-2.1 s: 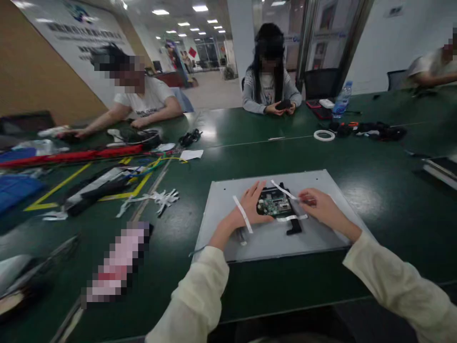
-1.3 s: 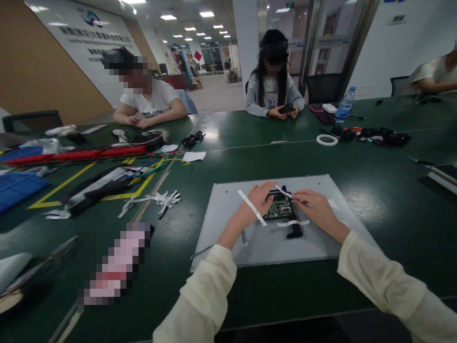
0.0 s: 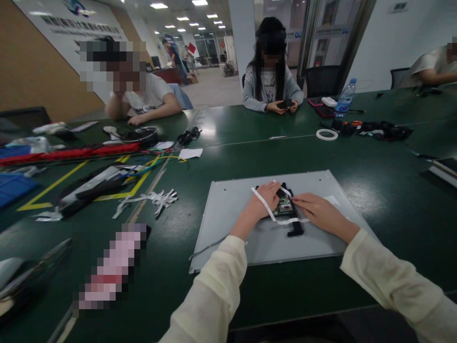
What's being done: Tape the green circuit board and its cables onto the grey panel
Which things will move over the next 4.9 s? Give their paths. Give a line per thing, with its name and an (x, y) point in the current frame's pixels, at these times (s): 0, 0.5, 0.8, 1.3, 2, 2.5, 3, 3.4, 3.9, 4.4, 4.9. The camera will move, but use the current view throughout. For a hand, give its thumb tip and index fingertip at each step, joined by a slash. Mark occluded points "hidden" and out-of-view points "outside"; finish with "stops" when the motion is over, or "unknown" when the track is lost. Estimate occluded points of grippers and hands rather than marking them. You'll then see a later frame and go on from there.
white tape strip: (264, 203) (264, 200) (258, 209) (269, 233) (268, 242) (275, 243) (272, 241) (263, 245) (260, 250) (261, 197) (252, 192)
left hand: (275, 196)/(282, 186) (275, 194)/(282, 185) (275, 191)/(274, 198) (288, 220)/(287, 227) (284, 220)/(285, 226) (287, 222)/(285, 226) (284, 223)/(279, 226) (284, 226)/(282, 236) (277, 233)/(274, 241) (238, 232)/(241, 217) (237, 225)/(236, 212)
right hand: (303, 209)/(290, 203) (309, 222)/(298, 213) (318, 222)/(307, 214) (318, 220)/(308, 213) (306, 213)/(311, 222) (303, 216)/(310, 222) (312, 217)/(316, 215) (298, 260)/(285, 244) (288, 264)/(278, 259) (274, 209)/(267, 201) (257, 200)/(252, 195)

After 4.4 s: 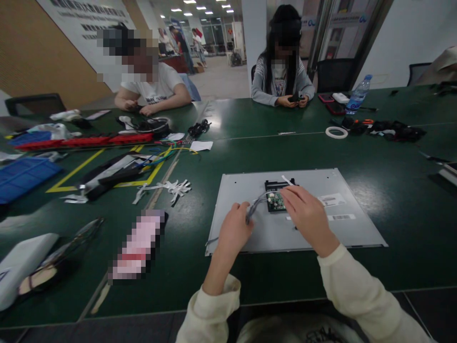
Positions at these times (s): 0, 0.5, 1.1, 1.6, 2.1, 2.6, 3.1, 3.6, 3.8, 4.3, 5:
green circuit board in black frame with cables: (278, 200) (278, 200) (278, 200) (278, 200) (278, 200) (278, 200) (278, 200) (278, 200) (278, 200) (278, 200) (295, 190)
grey panel: (288, 210) (288, 210) (288, 210) (288, 210) (288, 210) (288, 210) (288, 210) (288, 210) (288, 210) (288, 210) (309, 204)
white tape strip: (275, 189) (265, 185) (256, 200) (255, 182) (253, 200) (252, 200) (253, 203) (254, 204) (255, 208) stops
left hand: (249, 221)/(252, 207) (248, 214)/(247, 202) (246, 213)/(249, 201) (246, 211)/(249, 204) (245, 211)/(249, 204) (246, 213)/(257, 202) (253, 209)/(254, 195) (256, 214)/(253, 191) (252, 206)/(249, 188) (251, 238)/(246, 216) (242, 246)/(229, 224)
right hand: (287, 200)/(279, 193) (270, 192)/(264, 187) (262, 217)/(260, 219) (264, 193)/(260, 190) (257, 216)/(257, 220) (257, 218)/(257, 221) (254, 246)/(250, 225) (272, 259)/(261, 238) (277, 263)/(266, 242) (281, 259)/(267, 241) (283, 231)/(272, 215)

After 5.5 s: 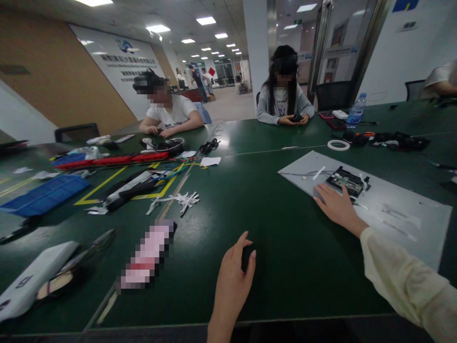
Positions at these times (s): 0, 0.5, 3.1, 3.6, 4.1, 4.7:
green circuit board in black frame with cables: (346, 183) (380, 182) hidden hidden hidden (343, 181)
grey panel: (364, 198) (394, 196) (402, 195) stops
left hand: (251, 254)/(247, 234) (251, 255)/(254, 242) (255, 252)/(259, 240) stops
right hand: (318, 198)/(315, 188) (340, 184)/(342, 180) unknown

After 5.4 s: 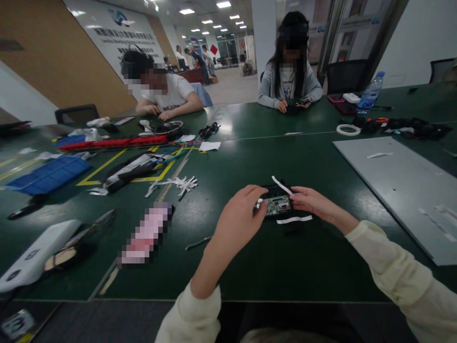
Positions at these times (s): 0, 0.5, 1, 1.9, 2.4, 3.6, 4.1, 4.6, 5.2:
white tape strip: (283, 186) (286, 188) (287, 177) (288, 187) stops
white tape strip: (380, 154) (380, 154) (380, 154) (380, 154) (380, 154) (380, 154) (384, 150) (388, 146) (348, 152)
left hand: (265, 202)/(271, 195) (275, 192)/(278, 187) (275, 192)/(278, 186) (278, 190)/(282, 186) (287, 200)/(292, 192) (287, 200)/(287, 189) (287, 200)/(286, 188) (286, 200)/(287, 188) (286, 198)/(286, 184)
right hand: (292, 198)/(286, 191) (294, 197)/(292, 186) (301, 187)/(295, 178) (296, 195)/(293, 186) (296, 194)/(293, 188) unknown

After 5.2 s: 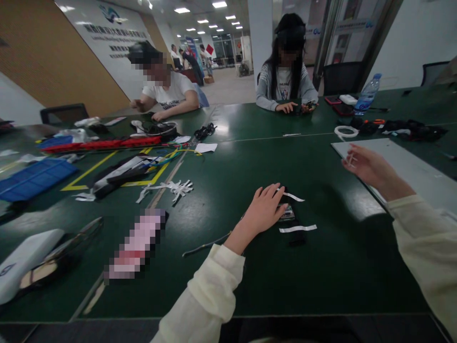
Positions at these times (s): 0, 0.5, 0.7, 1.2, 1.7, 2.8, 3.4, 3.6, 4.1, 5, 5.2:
green circuit board in black frame with cables: (286, 212) (286, 212) (286, 212) (286, 212) (286, 212) hidden (283, 213) (284, 212) (283, 211) (277, 197) (275, 196)
grey panel: (407, 184) (407, 184) (407, 184) (407, 184) (407, 184) (407, 184) (407, 184) (407, 194) (402, 193) (348, 200) (331, 203)
white tape strip: (351, 156) (277, 192) (277, 191) (276, 190) (276, 184) (255, 213) (261, 221) (260, 220) (260, 217) (247, 210) (244, 209)
left hand: (287, 204)/(286, 189) (278, 186)/(283, 186) (276, 184)/(281, 183) (281, 191)/(282, 187) (261, 181)/(264, 180) (285, 210)/(289, 201) (290, 226)/(293, 199) (288, 227)/(289, 198) (287, 224)/(285, 202) (278, 211)/(278, 189) (276, 211)/(275, 187)
right hand: (353, 152)/(350, 151) (286, 202)/(280, 197) (286, 201)/(283, 200) (291, 198)/(286, 194) (289, 194)/(288, 194) (267, 229)/(255, 212) (337, 174)/(341, 162) (357, 176)/(367, 173) (354, 177)/(362, 174) (311, 207)/(307, 191) (303, 224)/(296, 205)

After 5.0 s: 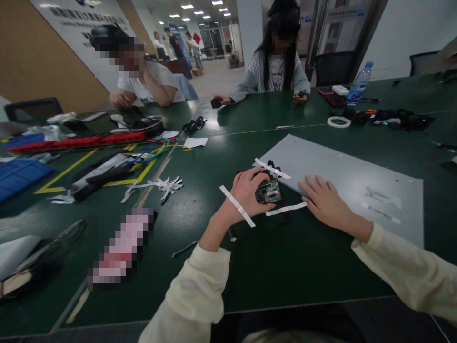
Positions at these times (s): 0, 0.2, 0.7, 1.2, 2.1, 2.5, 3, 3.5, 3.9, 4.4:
green circuit board in black frame with cables: (268, 191) (267, 190) (273, 191) (289, 195) (293, 194) (295, 194) (296, 194) stops
grey panel: (341, 191) (324, 195) (295, 206) stops
white tape strip: (273, 169) (273, 169) (273, 169) (273, 169) (273, 169) (273, 169) (273, 169) (273, 169) (310, 180) (310, 180)
white tape strip: (286, 209) (286, 209) (286, 209) (286, 209) (315, 205) (322, 204) (327, 199) (332, 188) hidden hidden
white tape strip: (237, 206) (234, 204) (245, 199) (266, 195) (270, 195) (271, 194) (273, 195) (273, 197) (276, 192) (278, 192)
left hand: (271, 205)/(270, 183) (269, 205)/(267, 180) (277, 206)/(276, 184) (290, 209)/(290, 189) (296, 207)/(298, 188) (298, 206)/(300, 188) (300, 206)/(301, 187) (301, 207)/(305, 182) (294, 180)/(298, 173) (296, 183)/(300, 176)
right hand: (305, 200)/(300, 184) (296, 218)/(289, 198) (296, 275)/(275, 262) (301, 296)/(280, 287) (322, 190)/(317, 191) (323, 207)/(312, 203) (334, 188)/(328, 195) (331, 180)/(326, 183) (321, 191)/(310, 182) (321, 191)/(309, 182)

